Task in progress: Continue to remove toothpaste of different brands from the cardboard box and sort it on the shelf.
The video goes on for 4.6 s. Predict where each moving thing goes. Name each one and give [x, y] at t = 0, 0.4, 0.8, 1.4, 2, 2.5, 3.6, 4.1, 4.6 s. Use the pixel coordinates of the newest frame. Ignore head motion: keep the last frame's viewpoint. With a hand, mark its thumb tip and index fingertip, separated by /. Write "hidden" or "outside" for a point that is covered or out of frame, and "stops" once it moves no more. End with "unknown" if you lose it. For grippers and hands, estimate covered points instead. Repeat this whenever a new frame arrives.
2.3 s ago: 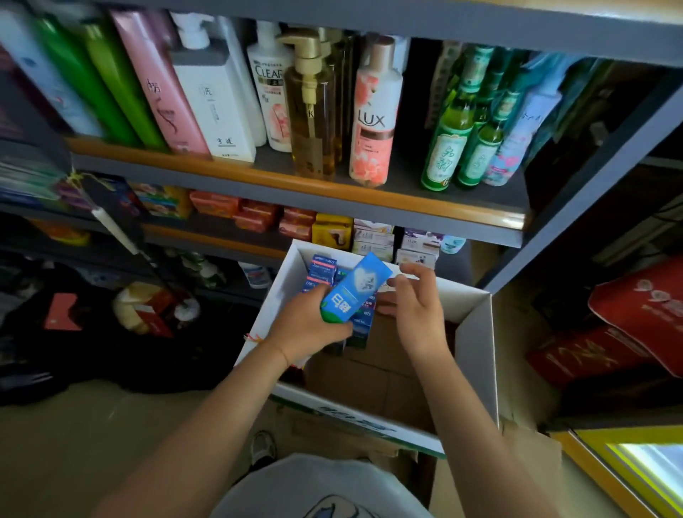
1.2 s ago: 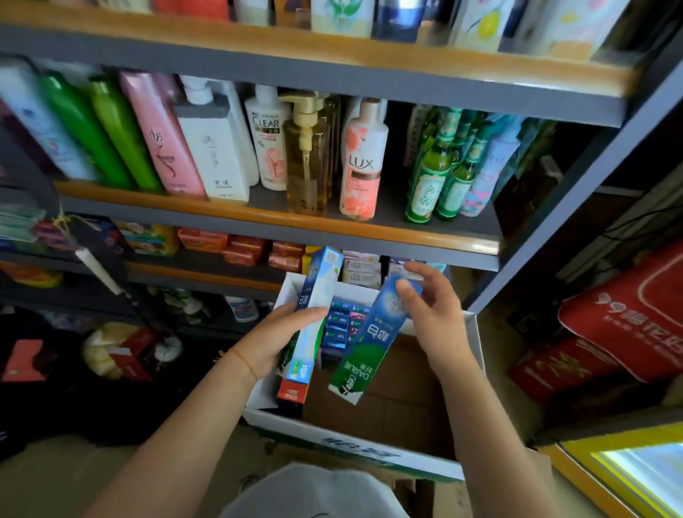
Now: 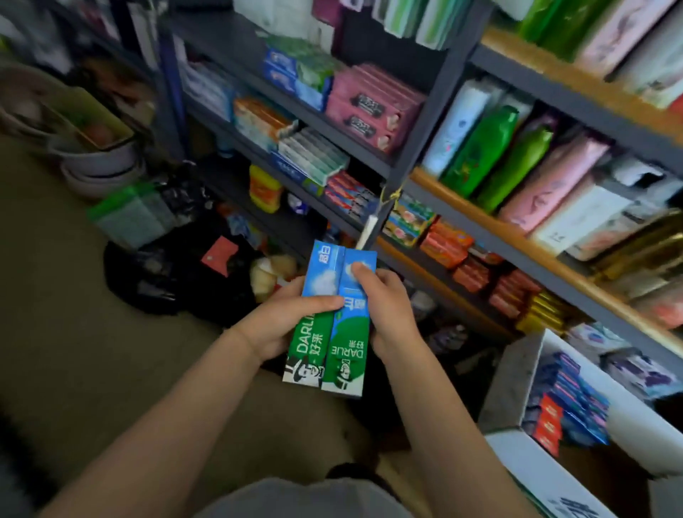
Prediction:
blue-green Darlie toothpaste box: [316, 315] [250, 228] [218, 130] [197, 57] [182, 35] [180, 41] [236, 39] [243, 47] [241, 47]
blue-green Darlie toothpaste box: [351, 323] [288, 242] [265, 135] [224, 63] [212, 41] [229, 30] outside [247, 34] [243, 32]
left hand: [345, 308]/[348, 289] [269, 210]/[275, 207] [233, 110]/[239, 127] [210, 45]/[220, 49] [195, 15]/[208, 34] [190, 26]/[192, 33] [215, 30]/[217, 3] [237, 47]/[241, 24] [234, 53]/[239, 32]
right hand: [349, 263]/[354, 276] [269, 201]/[263, 215] [272, 111]/[244, 124] [219, 41]/[219, 53] [224, 4]/[227, 15] [236, 32]/[248, 32] [246, 4]/outside [244, 36]/[260, 37] [240, 54]/[256, 39]

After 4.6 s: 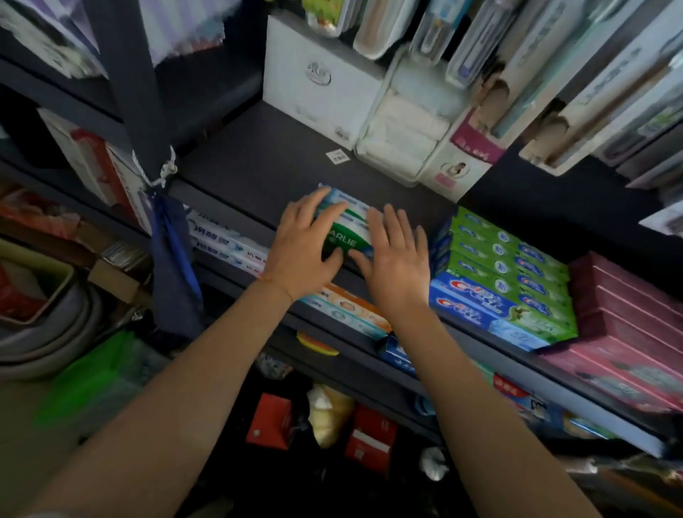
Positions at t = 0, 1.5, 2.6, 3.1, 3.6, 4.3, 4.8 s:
left hand: [340, 250]/[342, 205] outside outside outside outside outside outside
right hand: [352, 250]/[374, 213] outside outside outside outside outside outside

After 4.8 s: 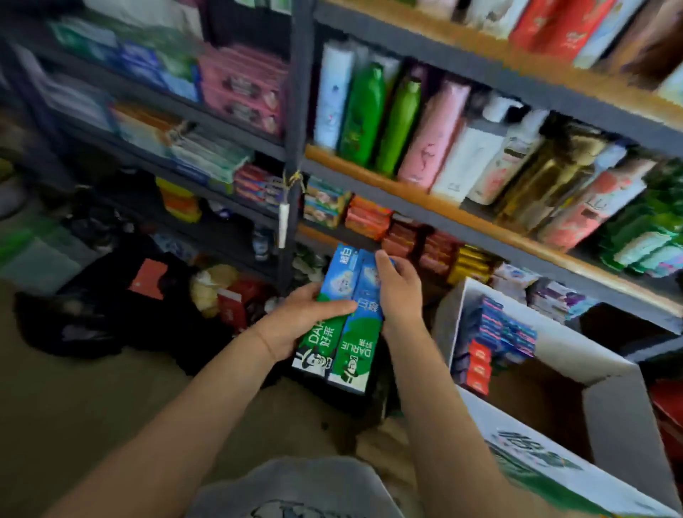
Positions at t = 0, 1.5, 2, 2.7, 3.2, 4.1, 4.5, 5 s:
blue-green Darlie toothpaste box: [329, 310] [19, 77] [1, 42] [48, 48] [52, 37] [93, 45] [88, 36] [93, 44]
blue-green Darlie toothpaste box: [361, 323] [83, 75] [45, 38] [103, 52] [104, 36] stops
left hand: [357, 313]/[355, 300] [25, 60]/[32, 65] [2, 16]/[19, 24] [46, 27]/[55, 32] [57, 41]/[69, 27] [61, 32]/[63, 4] [58, 25]/outside [65, 31]/[62, 9]
right hand: [375, 250]/[372, 265] [86, 38]/[89, 52] [40, 47]/[57, 41] [108, 64]/[99, 44] [54, 26]/[58, 3] [91, 48]/[103, 18] [93, 52]/[100, 18] [85, 49]/[94, 20]

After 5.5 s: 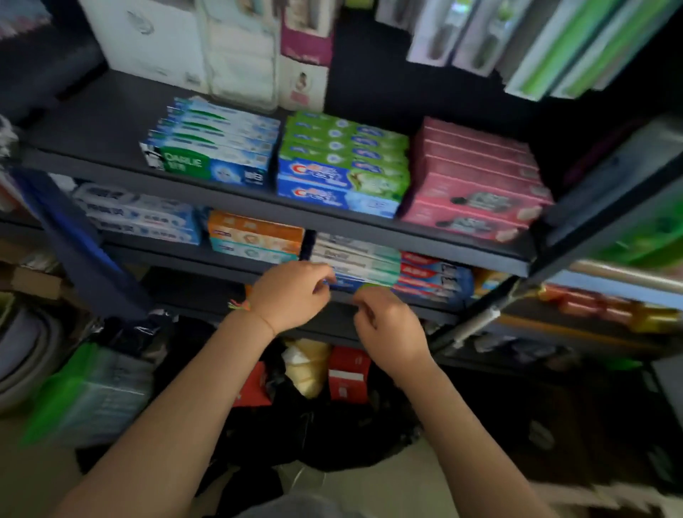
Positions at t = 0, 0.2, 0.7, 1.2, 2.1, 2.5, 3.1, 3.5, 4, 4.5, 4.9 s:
left hand: [327, 283]/[337, 276] [441, 375]/[442, 365] outside outside outside outside outside outside outside outside outside
right hand: [361, 310]/[353, 301] [464, 392]/[455, 373] outside outside outside outside outside outside outside outside outside/[653, 511]

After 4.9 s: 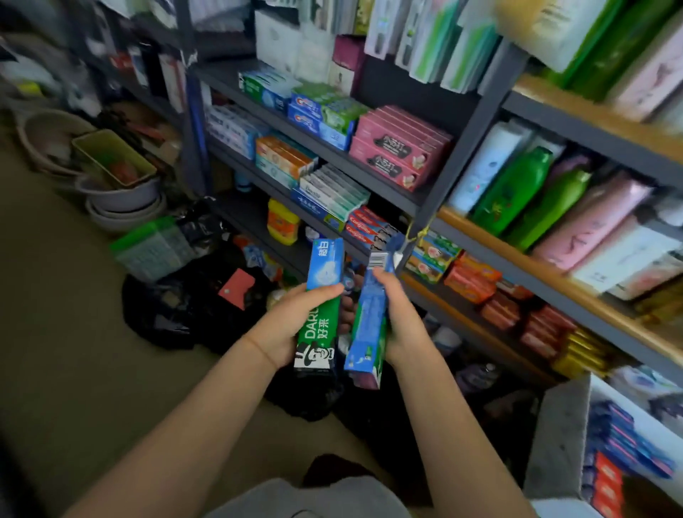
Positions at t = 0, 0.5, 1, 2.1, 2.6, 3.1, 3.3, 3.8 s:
blue-green Darlie toothpaste box: [320, 305] [279, 191] [257, 134] [224, 58] [240, 67] [255, 49] [264, 52] [282, 70]
Darlie toothpaste box with pink trim: [371, 318] [309, 196] [281, 143] [257, 65] [288, 65] [288, 62] stops
left hand: [347, 295]/[345, 296] [293, 184]/[297, 183] [274, 127]/[278, 128] [232, 40]/[242, 52] [245, 56]/[243, 58] [257, 53]/[262, 40] [270, 59]/[284, 48] [269, 72]/[278, 47]
right hand: [365, 263]/[352, 279] [322, 169]/[295, 176] [286, 112]/[275, 128] [256, 70]/[270, 64] [296, 71]/[302, 64] [284, 53]/[299, 33] [278, 66]/[286, 53] [299, 77]/[303, 70]

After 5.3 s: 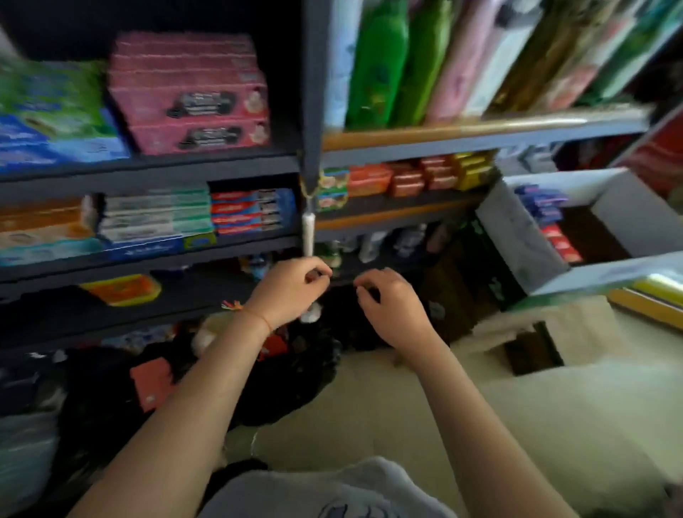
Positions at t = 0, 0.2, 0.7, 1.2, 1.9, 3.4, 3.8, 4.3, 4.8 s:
blue-green Darlie toothpaste box: hidden hidden hidden [545, 189] [552, 197] [386, 425] [73, 440] outside outside
Darlie toothpaste box with pink trim: hidden hidden hidden [560, 189] [564, 206] [372, 361] [114, 370] outside outside
left hand: [328, 275]/[335, 273] [430, 278]/[437, 279] [504, 220]/[504, 213] [552, 197]/[533, 188] [551, 201]/[531, 180] [372, 463]/[369, 370] [54, 425]/[74, 385] outside outside
right hand: [359, 287]/[354, 281] [454, 283]/[447, 276] [543, 225]/[537, 214] [561, 196]/[556, 181] [566, 198]/[553, 185] [422, 320]/[412, 330] [167, 355]/[155, 366] outside outside

